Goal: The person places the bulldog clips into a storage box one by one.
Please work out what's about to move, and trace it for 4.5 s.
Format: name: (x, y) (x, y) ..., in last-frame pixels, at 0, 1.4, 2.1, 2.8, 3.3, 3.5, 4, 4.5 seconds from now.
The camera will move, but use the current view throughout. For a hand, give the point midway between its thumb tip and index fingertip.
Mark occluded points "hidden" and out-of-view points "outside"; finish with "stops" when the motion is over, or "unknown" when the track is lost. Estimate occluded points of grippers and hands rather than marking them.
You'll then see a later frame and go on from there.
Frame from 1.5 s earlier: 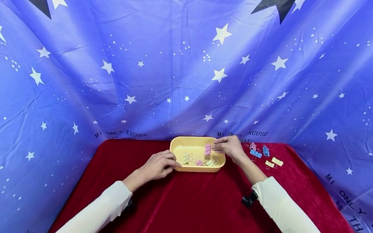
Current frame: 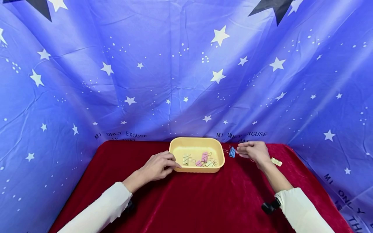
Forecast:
blue bulldog clip: hidden (253, 153) (253, 153) (253, 152) (250, 149) (248, 150) (243, 147) (234, 141)
right hand: (244, 148) (263, 154) unknown

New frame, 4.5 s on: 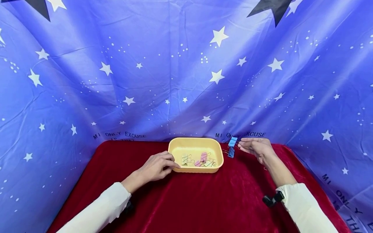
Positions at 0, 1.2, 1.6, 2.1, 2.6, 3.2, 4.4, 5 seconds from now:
blue bulldog clip: (233, 142) (213, 147) (207, 148) (202, 151) (196, 153) (191, 159) stops
right hand: (245, 143) (224, 145) (218, 146) (212, 148) (206, 150) (215, 151) (251, 157) (272, 163)

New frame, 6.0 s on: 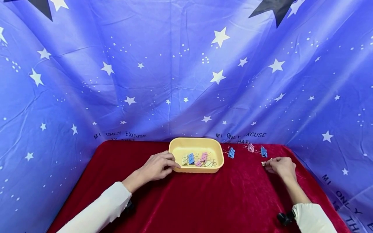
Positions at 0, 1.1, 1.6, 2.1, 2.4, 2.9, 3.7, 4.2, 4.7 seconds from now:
yellow bulldog clip: (265, 164) (259, 158) (246, 155) (238, 151) (232, 150) (222, 148) (210, 149) (208, 150) (203, 155)
right hand: (275, 164) (270, 160) (256, 155) (248, 151) (241, 149) (232, 146) (220, 146) (216, 148) (211, 150)

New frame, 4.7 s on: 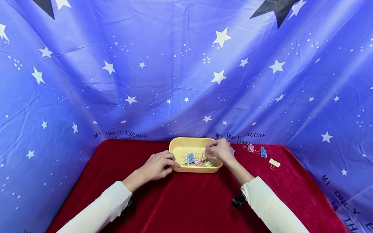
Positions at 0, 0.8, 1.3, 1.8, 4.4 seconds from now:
right hand: (211, 150) (221, 149) (235, 149) (253, 152) unknown

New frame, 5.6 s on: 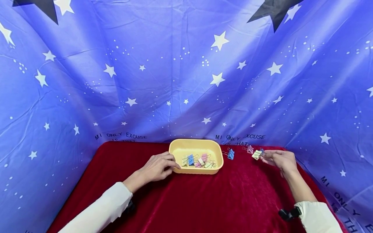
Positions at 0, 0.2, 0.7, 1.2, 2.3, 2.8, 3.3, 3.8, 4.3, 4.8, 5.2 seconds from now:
yellow bulldog clip: (256, 155) (251, 152) (237, 147) (226, 146) (207, 147) (204, 150) (201, 152) stops
right hand: (269, 155) (264, 152) (248, 147) (237, 144) (215, 145) (212, 147) (215, 148) (223, 147) (237, 148) (241, 151) (235, 148)

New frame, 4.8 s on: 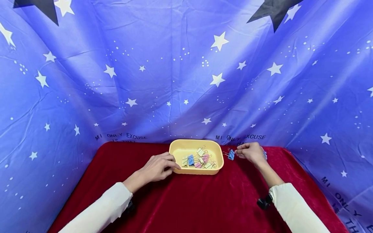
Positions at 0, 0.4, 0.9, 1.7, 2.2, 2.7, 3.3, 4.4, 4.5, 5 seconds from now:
blue bulldog clip: (231, 155) (231, 155) (231, 156) (230, 154) (233, 153) (232, 149) (224, 143) (201, 146) (199, 146) (193, 146)
right hand: (241, 151) (235, 149) (232, 149) (239, 150) (245, 148) (244, 146) (236, 139) (210, 139) (209, 139) (202, 140)

